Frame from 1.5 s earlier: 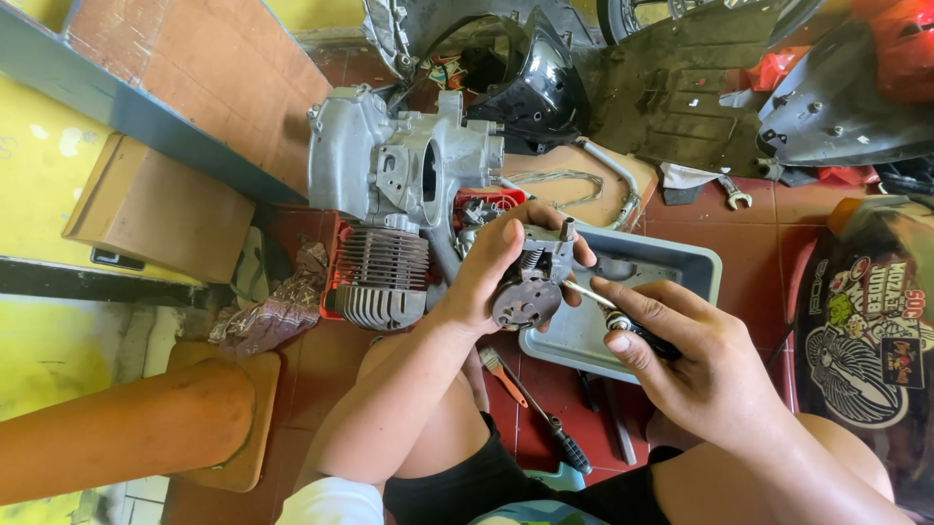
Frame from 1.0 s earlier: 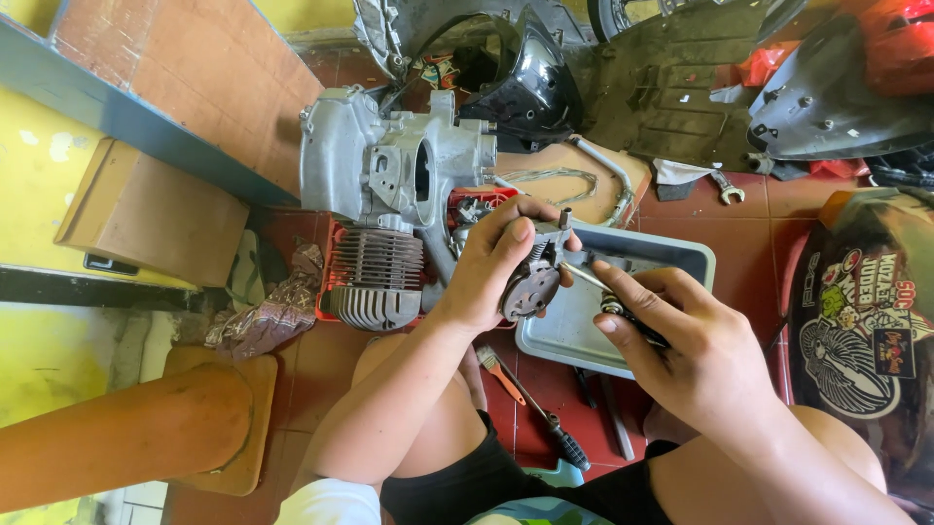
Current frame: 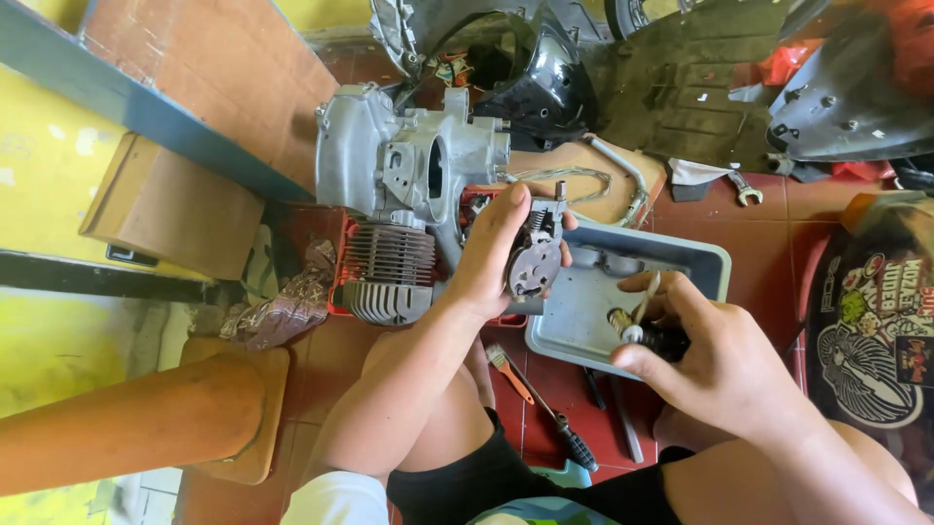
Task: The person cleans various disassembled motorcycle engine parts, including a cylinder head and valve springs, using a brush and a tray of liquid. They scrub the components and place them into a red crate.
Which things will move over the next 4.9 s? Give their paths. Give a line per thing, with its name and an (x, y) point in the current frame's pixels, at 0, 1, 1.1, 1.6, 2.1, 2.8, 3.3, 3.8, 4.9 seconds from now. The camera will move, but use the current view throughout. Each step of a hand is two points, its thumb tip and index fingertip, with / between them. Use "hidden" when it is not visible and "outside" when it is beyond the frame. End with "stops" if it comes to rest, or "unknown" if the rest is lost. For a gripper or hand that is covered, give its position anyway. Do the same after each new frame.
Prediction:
grey metal engine part with round plate and spring: (537, 254) (524, 235) (526, 233) (553, 244) (575, 264) (565, 269) (566, 265) (565, 276) (570, 287)
black folding multi-tool with screwdriver bit: (642, 330) (620, 309) (610, 314) (610, 323) (631, 333) (626, 330) (625, 324) (632, 347) (635, 352)
left hand: (520, 193)/(550, 196) (499, 174)/(527, 189) (499, 171)/(528, 190) (536, 183)/(557, 192) (569, 224)/(590, 220) (579, 249)/(591, 241) (608, 266)/(597, 251) (599, 281)/(597, 264) (604, 302)/(597, 268)
right hand: (616, 360)/(637, 298) (601, 315)/(602, 267) (586, 322)/(594, 281) (595, 339)/(602, 300) (612, 350)/(614, 313) (613, 344)/(609, 306) (616, 335)/(616, 294) (645, 337)/(616, 320) (642, 359)/(624, 333)

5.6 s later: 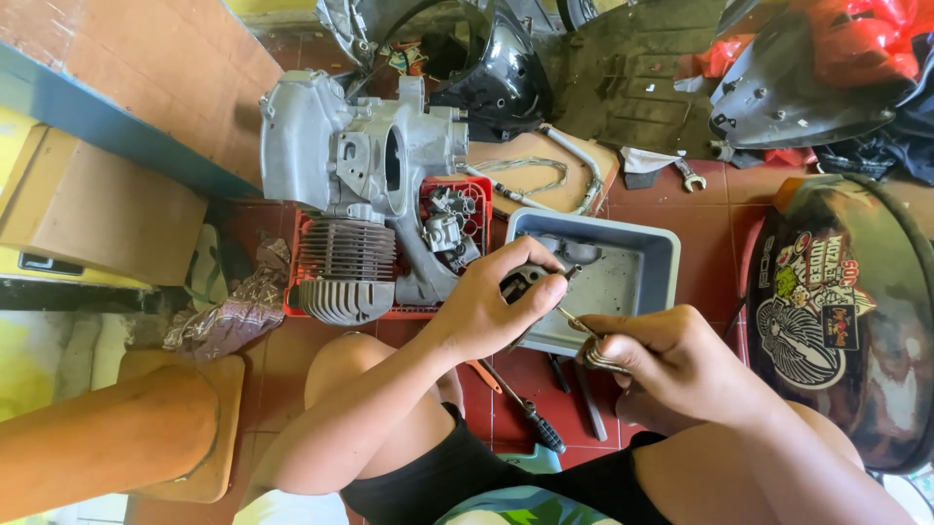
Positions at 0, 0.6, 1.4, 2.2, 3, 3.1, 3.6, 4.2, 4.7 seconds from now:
grey metal engine part with round plate and spring: (527, 284) (531, 275) (473, 281) (505, 289) (546, 283) (542, 281) (537, 291) stops
black folding multi-tool with screwdriver bit: (600, 351) (596, 307) (601, 347) (593, 348) (635, 285) (624, 281) (601, 295) stops
left hand: (562, 289)/(560, 280) (568, 304)/(554, 248) (510, 300)/(487, 252) (539, 303)/(530, 277) (565, 309)/(571, 271) (567, 304)/(581, 264) (561, 306)/(572, 257) stops
right hand: (602, 349)/(583, 340) (610, 310)/(595, 283) (587, 369)/(565, 311) (575, 365)/(580, 336) (587, 296)/(595, 276) (582, 295)/(590, 282) (570, 292)/(570, 273) stops

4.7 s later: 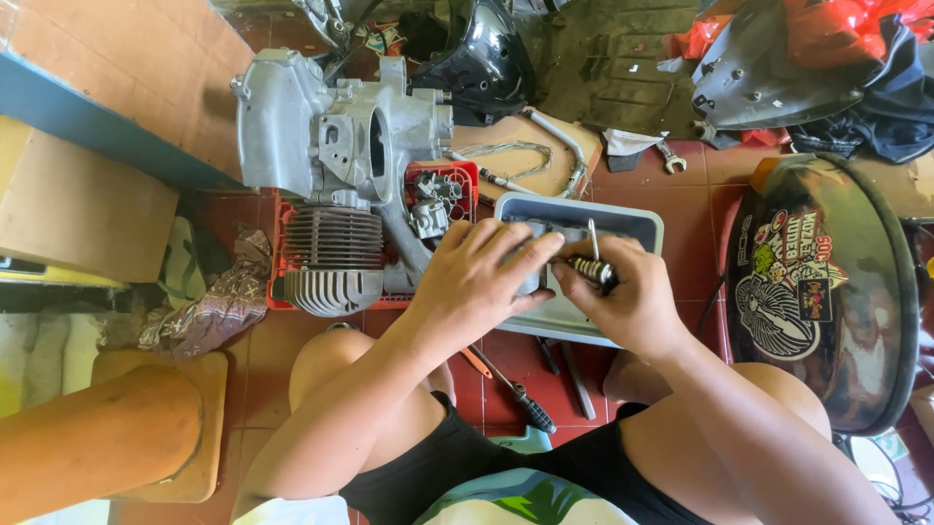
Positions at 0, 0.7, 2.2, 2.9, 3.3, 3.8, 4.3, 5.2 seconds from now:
grey metal engine part with round plate and spring: (528, 273) (526, 275) (524, 272) (531, 274) (508, 276) (551, 263) (560, 267) (553, 251)
black folding multi-tool with screwdriver bit: (593, 271) (595, 259) (589, 288) (590, 278) (578, 295) (637, 255) (666, 261) (654, 266)
left hand: (548, 291)/(562, 232) (550, 292)/(564, 235) (547, 296)/(558, 227) (548, 300)/(565, 231) (536, 313)/(537, 242) (539, 238)/(551, 219) (550, 259)/(558, 220) (550, 272)/(543, 226)
right hand: (558, 272)/(566, 256) (562, 270)/(562, 261) (559, 273)/(551, 266) (555, 274)/(559, 265) (548, 289)/(548, 275) (604, 260)/(603, 252) (612, 267)/(615, 257) (605, 264)/(605, 246)

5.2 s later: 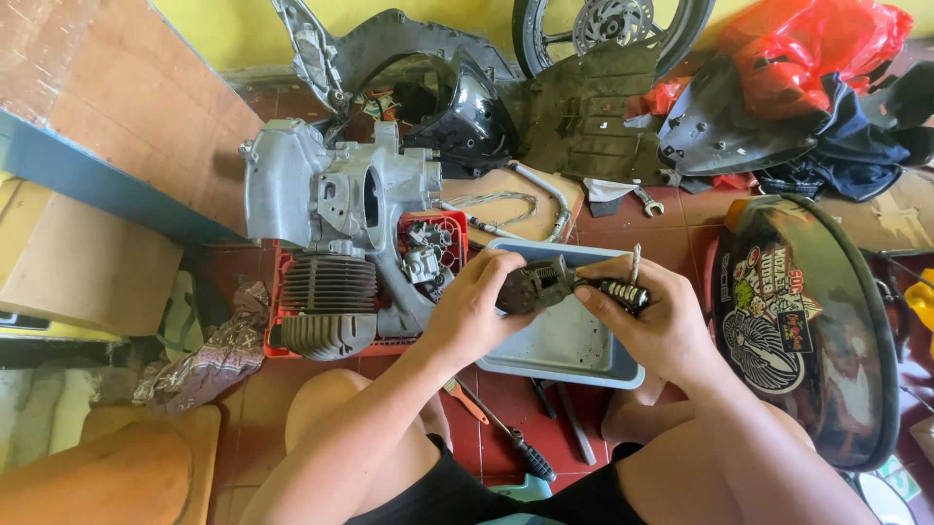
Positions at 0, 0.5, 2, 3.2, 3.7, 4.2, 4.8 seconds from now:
grey metal engine part with round plate and spring: (536, 286) (530, 286) (531, 287) (536, 301) (563, 296) (548, 296) (540, 281)
black folding multi-tool with screwdriver bit: (628, 295) (626, 297) (632, 289) (639, 302) (640, 304) (640, 315) (637, 312)
left hand: (535, 305)/(525, 263) (524, 294)/(527, 262) (527, 306)/(535, 262) (542, 321)/(539, 280) (545, 307)/(553, 304) (535, 288)/(538, 298) (526, 290)/(534, 287)
right hand: (584, 295)/(582, 278) (585, 294)/(583, 276) (589, 300)/(591, 279) (587, 305)/(592, 292) (599, 315)/(605, 313) (595, 310)/(602, 327) (594, 313)/(597, 297)

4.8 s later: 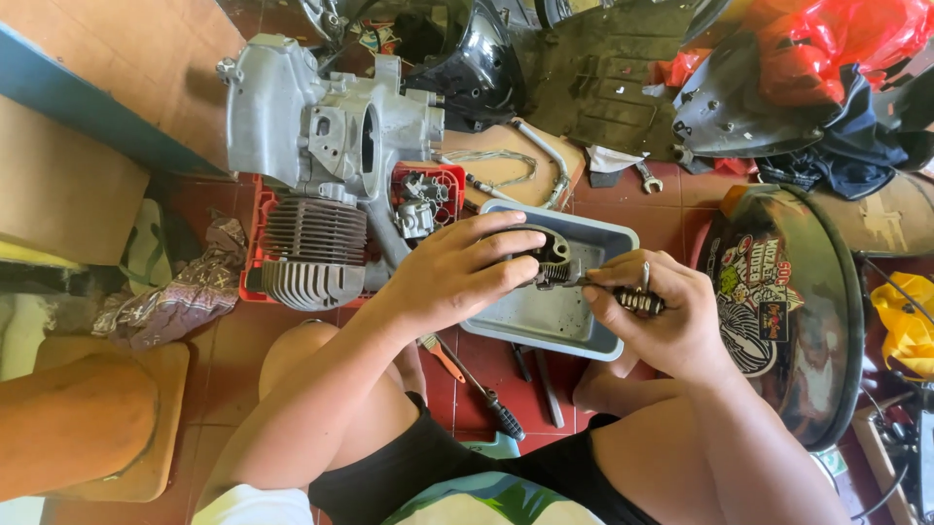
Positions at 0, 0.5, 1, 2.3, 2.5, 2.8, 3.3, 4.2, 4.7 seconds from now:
grey metal engine part with round plate and spring: (543, 260) (533, 251) (504, 229) (518, 236) (513, 237) (501, 232) (515, 245) (516, 242) (509, 239)
black folding multi-tool with screwdriver bit: (639, 302) (619, 272) (585, 302) (603, 289) (593, 297) (595, 299) (587, 304) (604, 300) (580, 305)
left hand: (528, 268)/(538, 266) (522, 256)/(538, 241) (509, 248)/(518, 197) (522, 260)/(503, 220) (526, 263)/(501, 222) (523, 252)/(493, 220) (535, 273)/(506, 231) (529, 269)/(503, 232) (520, 264)/(503, 233)
right hand: (594, 299)/(600, 282) (575, 263)/(582, 242) (565, 313)/(567, 240) (592, 292)/(588, 261) (584, 304)/(574, 278) (574, 328)/(574, 265) (568, 329)/(569, 261) (581, 329)/(595, 275) (556, 333)/(562, 281)

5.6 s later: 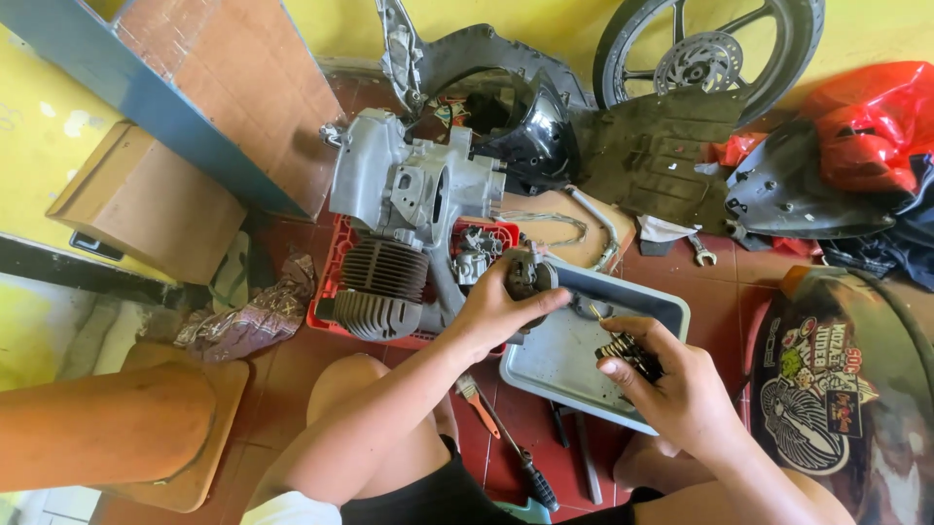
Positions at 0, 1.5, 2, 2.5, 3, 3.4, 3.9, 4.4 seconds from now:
grey metal engine part with round plate and spring: (531, 277) (565, 278) (573, 277) (556, 285) (549, 282) (551, 269) (522, 260) (535, 274)
black folding multi-tool with screwdriver bit: (628, 353) (625, 349) (621, 357) (604, 367) (606, 359) (615, 350) (639, 350) (620, 345)
left hand: (564, 300)/(548, 260) (561, 255)/(567, 245) (562, 282)/(564, 250) (527, 302)/(547, 254) (541, 301)/(547, 254) (508, 228)/(537, 227) (468, 202)/(516, 209) (472, 226)/(511, 229)
right hand: (601, 371)/(609, 326) (602, 348)/(596, 317) (599, 362)/(600, 328) (604, 361)/(583, 338) (588, 362)/(587, 332) (591, 355)/(596, 320) (623, 347)/(620, 323) (586, 350)/(595, 315)

